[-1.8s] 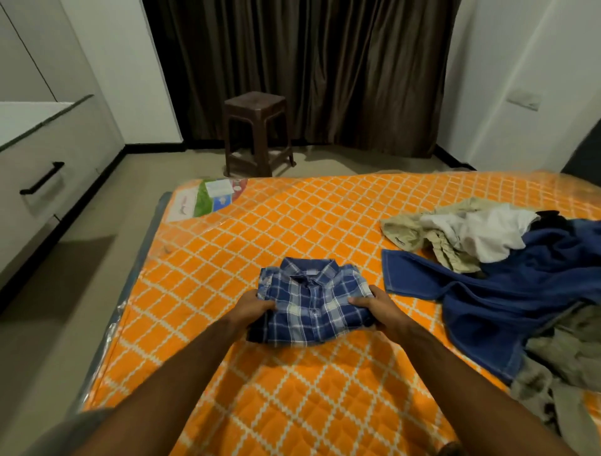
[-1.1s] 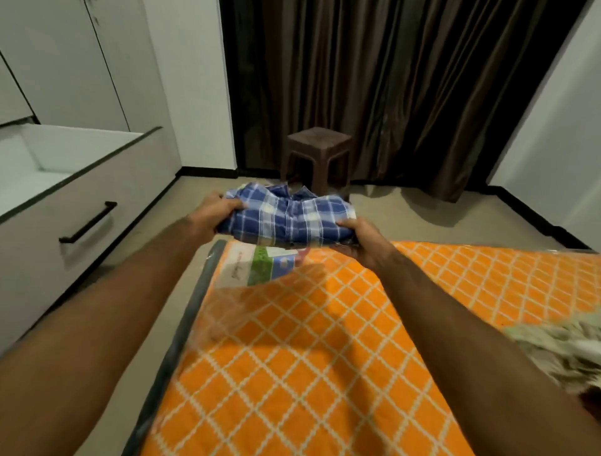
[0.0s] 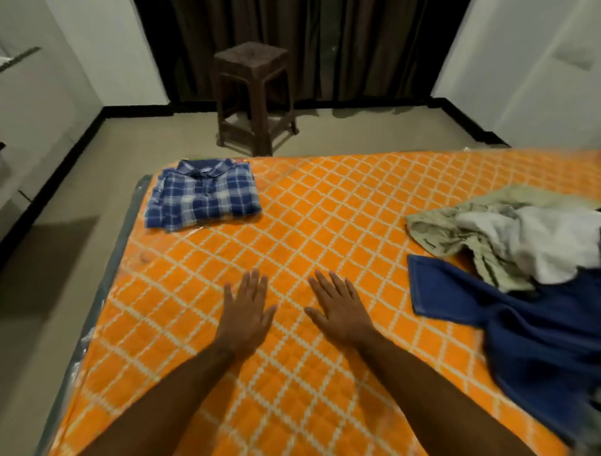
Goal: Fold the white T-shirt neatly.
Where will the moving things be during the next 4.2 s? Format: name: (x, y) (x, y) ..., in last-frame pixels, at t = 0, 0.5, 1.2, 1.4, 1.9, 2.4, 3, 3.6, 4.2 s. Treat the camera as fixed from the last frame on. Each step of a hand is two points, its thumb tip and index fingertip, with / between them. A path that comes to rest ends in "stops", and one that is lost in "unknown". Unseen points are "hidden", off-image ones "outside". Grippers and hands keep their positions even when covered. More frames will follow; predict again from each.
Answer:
white T-shirt with red print: (540, 241) (540, 241) (513, 234) (512, 241) (357, 325) (351, 339) (368, 335) (364, 347) (331, 320)
left hand: (274, 307)/(262, 283) (378, 349)/(370, 318) (576, 264)/(538, 232) (556, 242)/(537, 239) (329, 289)/(329, 285) (438, 398)/(415, 333) (461, 212)/(455, 226) (416, 318)/(390, 196) outside/(518, 90)
right hand: (307, 309)/(310, 279) (502, 343)/(500, 311) (521, 377)/(532, 333) (528, 378)/(546, 329) (488, 367)/(490, 328) (422, 373)/(428, 361) (451, 350)/(435, 311) (519, 224)/(490, 235) (479, 281)/(464, 254)

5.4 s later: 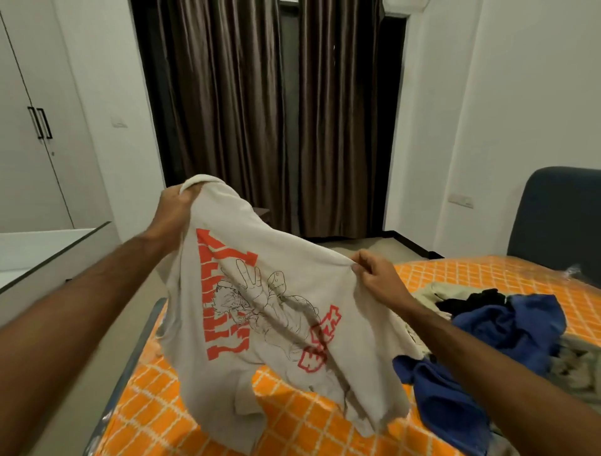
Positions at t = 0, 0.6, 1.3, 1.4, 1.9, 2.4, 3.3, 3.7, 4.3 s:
white T-shirt with red print: (272, 315) (254, 317) (263, 325) (264, 304) (269, 206) (271, 395) (281, 397) (283, 407) (275, 408)
left hand: (201, 182)/(214, 190) (162, 211)/(168, 217) (175, 251)/(172, 250) (175, 236)/(171, 234) (160, 140)/(167, 146) outside outside outside (319, 409)/(322, 389)
right hand: (355, 265)/(350, 269) (350, 313)/(356, 316) (370, 291)/(367, 295) (371, 257)/(364, 261) (387, 178)/(372, 170) (389, 449)/(365, 437) outside (405, 436)/(416, 422) (388, 381)/(395, 382)

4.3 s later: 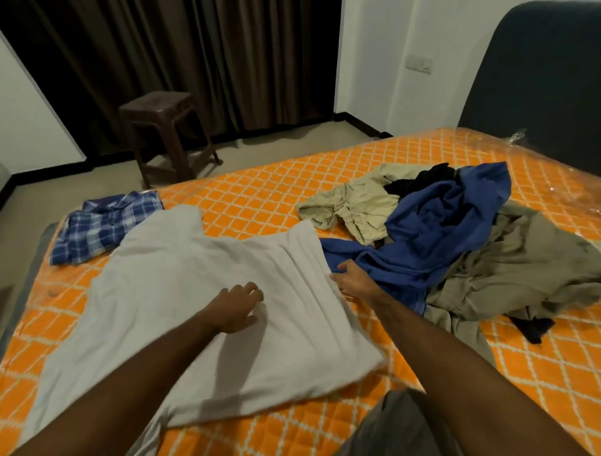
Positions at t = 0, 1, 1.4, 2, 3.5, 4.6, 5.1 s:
white T-shirt with red print: (207, 324) (229, 302) (229, 305) (229, 307) (207, 313) (216, 330) (215, 334)
left hand: (256, 317)/(259, 295) (276, 307)/(274, 251) (275, 306)/(269, 251) (197, 255)/(179, 247) (256, 340)/(258, 308) (113, 438)/(97, 447) outside/(110, 433)
right hand: (330, 276)/(338, 274) (314, 223)/(310, 215) (317, 224)/(320, 224) (329, 216)/(342, 211) (314, 309)/(317, 278) (352, 371)/(348, 374) (363, 369)/(356, 372)

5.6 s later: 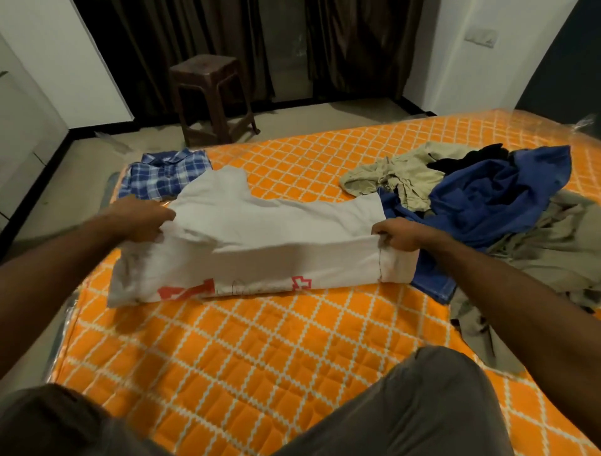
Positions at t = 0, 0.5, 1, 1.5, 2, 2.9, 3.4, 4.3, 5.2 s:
white T-shirt with red print: (263, 246) (262, 240) (259, 241) (269, 242) (272, 243) (255, 243) (249, 239) (239, 243) (256, 239)
left hand: (161, 235)/(170, 222) (203, 278)/(210, 256) (308, 286)/(321, 272) (303, 287)/(314, 278) (305, 294)/(318, 280) (129, 291)/(121, 284) (135, 276)/(132, 277) (156, 234)/(188, 265) (158, 245)/(145, 247)
right hand: (391, 238)/(377, 242) (369, 263)/(372, 243) (382, 283)/(390, 278) (405, 274)/(405, 272) (411, 273)/(405, 264) (198, 295)/(187, 284) (194, 257)/(191, 252) (203, 221)/(187, 208) (243, 255)/(228, 254)

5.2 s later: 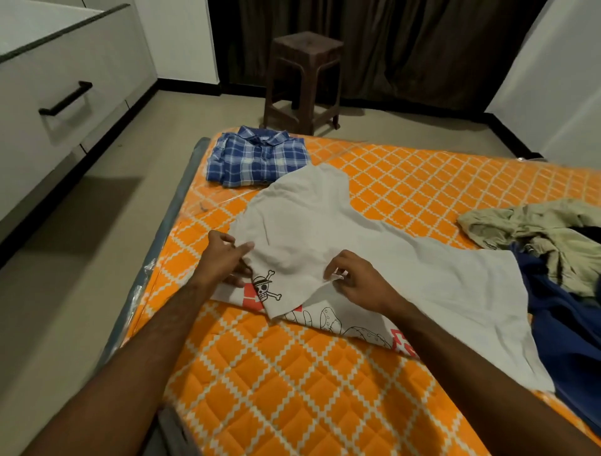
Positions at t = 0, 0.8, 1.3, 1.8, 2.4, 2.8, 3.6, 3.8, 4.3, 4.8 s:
white T-shirt with red print: (368, 273) (357, 282) (362, 287) (363, 278) (369, 294) (352, 284) (356, 279) (358, 277) (356, 283) (375, 293)
left hand: (251, 245)/(234, 241) (328, 234)/(336, 222) (328, 222)/(347, 201) (305, 188)/(309, 181) (293, 262)/(298, 244) (373, 263)/(376, 244) (375, 260)/(365, 237) (393, 320)/(395, 292) (389, 326)/(397, 317) (451, 309)/(451, 292)
right hand: (342, 284)/(327, 279) (456, 265)/(454, 249) (467, 264)/(475, 256) (502, 265)/(502, 256) (518, 310)/(515, 296) (518, 286)/(502, 281) (516, 251)/(513, 257) (466, 294)/(462, 280) (542, 333)/(541, 327) (530, 299)/(514, 307)

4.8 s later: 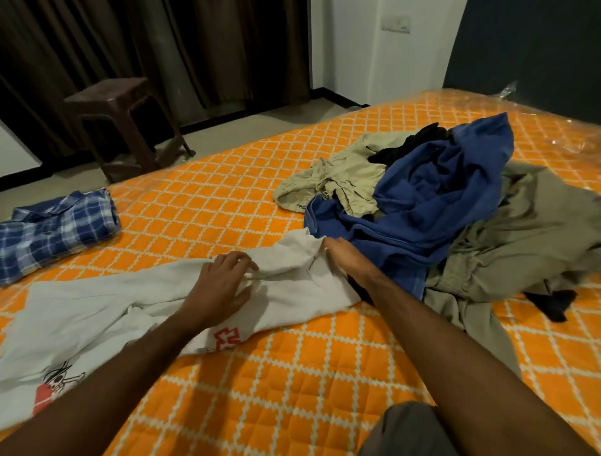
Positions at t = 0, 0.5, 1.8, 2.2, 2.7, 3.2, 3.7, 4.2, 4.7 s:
white T-shirt with red print: (174, 315) (164, 310) (182, 312) (170, 313) (204, 306) (166, 314) (146, 320) (174, 312) (185, 310)
left hand: (252, 288)/(254, 271) (278, 254)/(277, 261) (268, 324)/(255, 282) (210, 316)/(204, 292) (79, 351)/(76, 321) (2, 350)/(22, 322) (24, 343)/(42, 337) (25, 311)/(27, 326) (30, 320)/(25, 311)
right hand: (323, 240)/(323, 252) (269, 265)/(259, 266) (348, 264)/(345, 259) (322, 267)/(309, 253) (219, 280)/(218, 270) (82, 344)/(64, 330) (79, 300)/(86, 301) (87, 283)/(113, 290) (106, 297)/(127, 270)

